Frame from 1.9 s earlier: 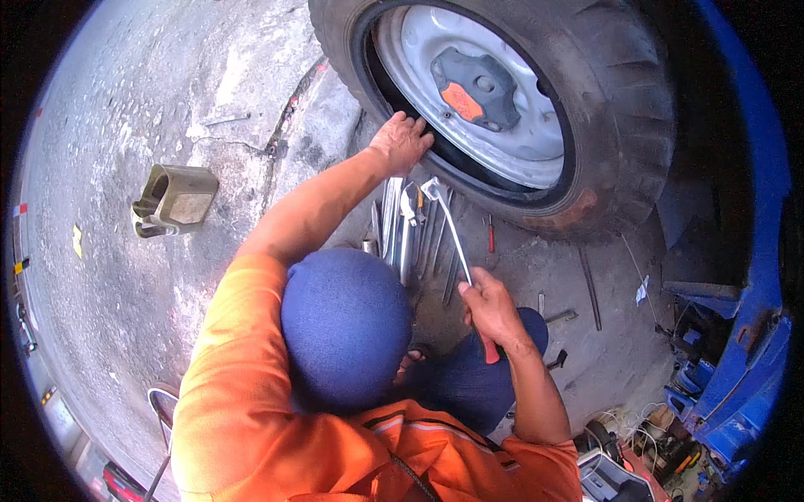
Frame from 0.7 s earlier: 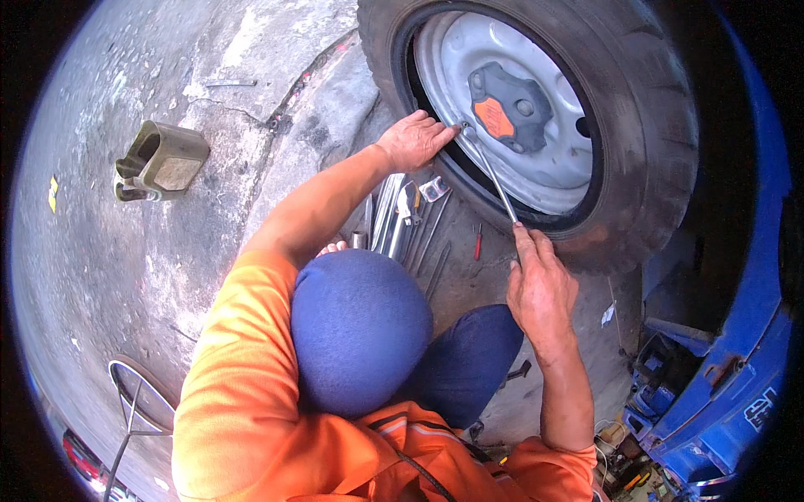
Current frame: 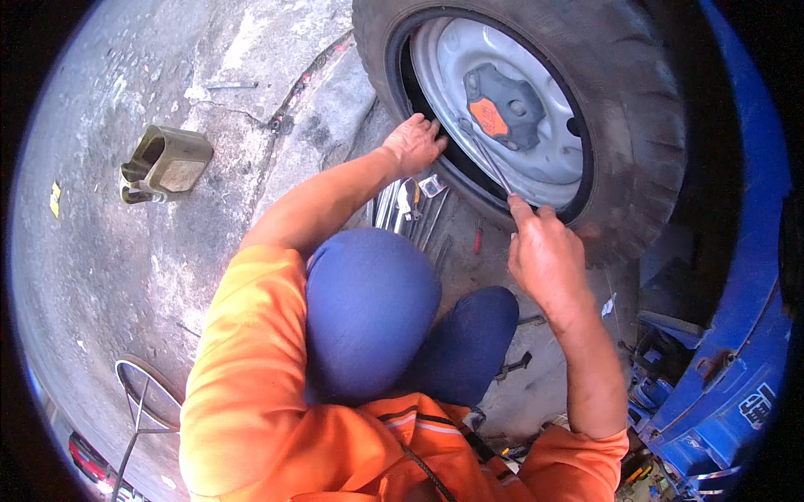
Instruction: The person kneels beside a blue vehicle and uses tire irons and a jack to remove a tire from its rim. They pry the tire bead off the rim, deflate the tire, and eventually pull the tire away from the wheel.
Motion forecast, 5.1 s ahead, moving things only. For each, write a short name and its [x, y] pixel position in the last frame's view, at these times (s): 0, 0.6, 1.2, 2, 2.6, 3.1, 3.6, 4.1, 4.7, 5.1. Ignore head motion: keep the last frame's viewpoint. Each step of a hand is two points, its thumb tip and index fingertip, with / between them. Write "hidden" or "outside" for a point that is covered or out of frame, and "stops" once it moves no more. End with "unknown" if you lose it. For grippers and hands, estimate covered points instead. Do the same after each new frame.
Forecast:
red-handled metal tire tool: [500, 178] [491, 191] [485, 247] [452, 265] stops
large treaded tire on steel rim: [603, 123] [603, 123] [603, 123] [562, 139] [572, 145] [571, 148] [572, 143] [569, 146] [563, 142] [553, 136]
left hand: [427, 154]/[440, 141] [423, 164]/[438, 143] [427, 176]/[439, 149] [422, 145]/[425, 127] [468, 180]/[479, 171] [505, 195]/[498, 195] [506, 212]/[501, 204] [453, 177]/[453, 169] [513, 218]/[538, 203] [514, 253]/[536, 224]
right hand: [526, 236]/[523, 203] [515, 246]/[510, 208] [514, 299]/[510, 278] [489, 209]/[495, 195] [460, 208]/[470, 199] [449, 212]/[462, 191] [446, 214]/[456, 204] [451, 217]/[464, 206] [447, 207]/[456, 182] [440, 208]/[452, 190]

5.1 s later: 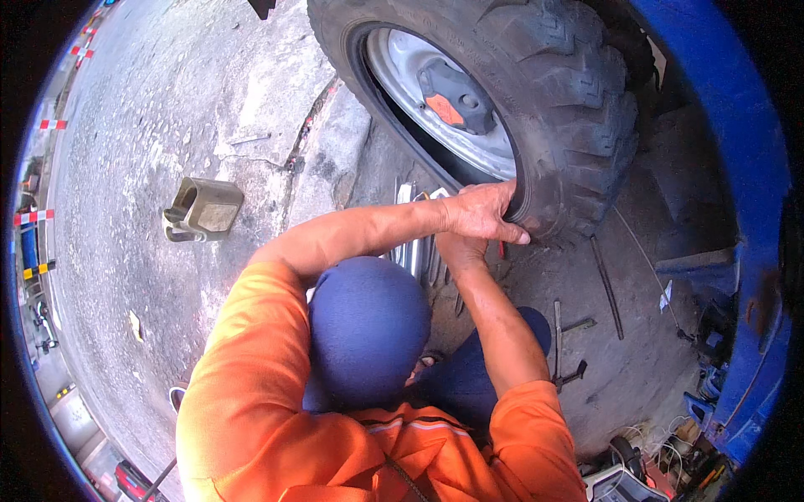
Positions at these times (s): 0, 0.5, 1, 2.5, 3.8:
large treaded tire on steel rim: [530, 113] [532, 103] [545, 117] [548, 94] [541, 117]
left hand: [517, 240]/[536, 206] [523, 249]/[520, 229] [479, 190]/[470, 179] [416, 154]/[403, 144] [434, 140]/[435, 138]
right hand: [455, 217]/[463, 198] [440, 218]/[453, 204] [454, 219]/[466, 208] [446, 185]/[450, 182] [468, 189]/[473, 185]

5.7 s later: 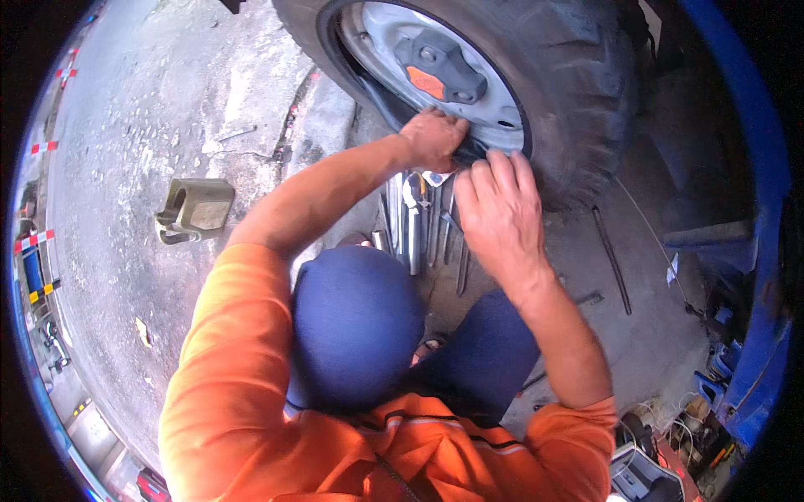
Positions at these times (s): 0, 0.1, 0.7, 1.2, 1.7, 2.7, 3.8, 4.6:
large treaded tire on steel rim: [538, 85] [538, 85] [538, 85] [538, 85] [488, 42] [507, 47] [505, 14] [521, 70]
black rubber inner tube: [404, 115] [398, 120] [442, 154] [373, 115] [335, 134] [379, 142] [401, 138] [401, 138]
left hand: [452, 168]/[453, 128] [452, 156]/[457, 131] [426, 161]/[428, 142] [482, 174]/[480, 125] [478, 185]/[458, 152] [400, 31]/[368, 26] [299, 6]/[362, 18] [496, 189]/[496, 137]
right hand: [476, 195]/[479, 181] [478, 168]/[486, 158] [468, 175]/[473, 173] [474, 185]/[475, 176] [466, 191]/[465, 177] [468, 183]/[475, 177] [530, 137]/[630, 98] [396, 266]/[398, 253]

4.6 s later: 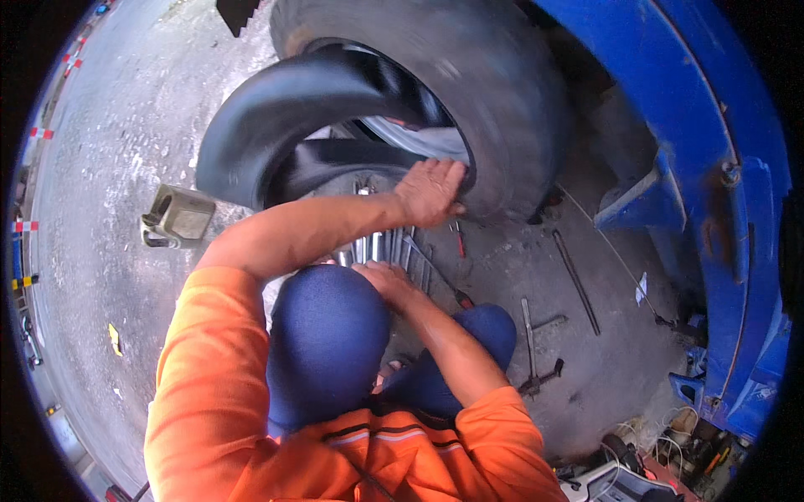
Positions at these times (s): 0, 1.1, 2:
black rubber inner tube: [308, 119] [362, 209] [360, 193]
left hand: [459, 211]/[460, 163] [279, 231]/[277, 233] [427, 193]/[435, 179]
right hand: [365, 283]/[368, 272] [412, 269]/[408, 265] [456, 193]/[462, 181]

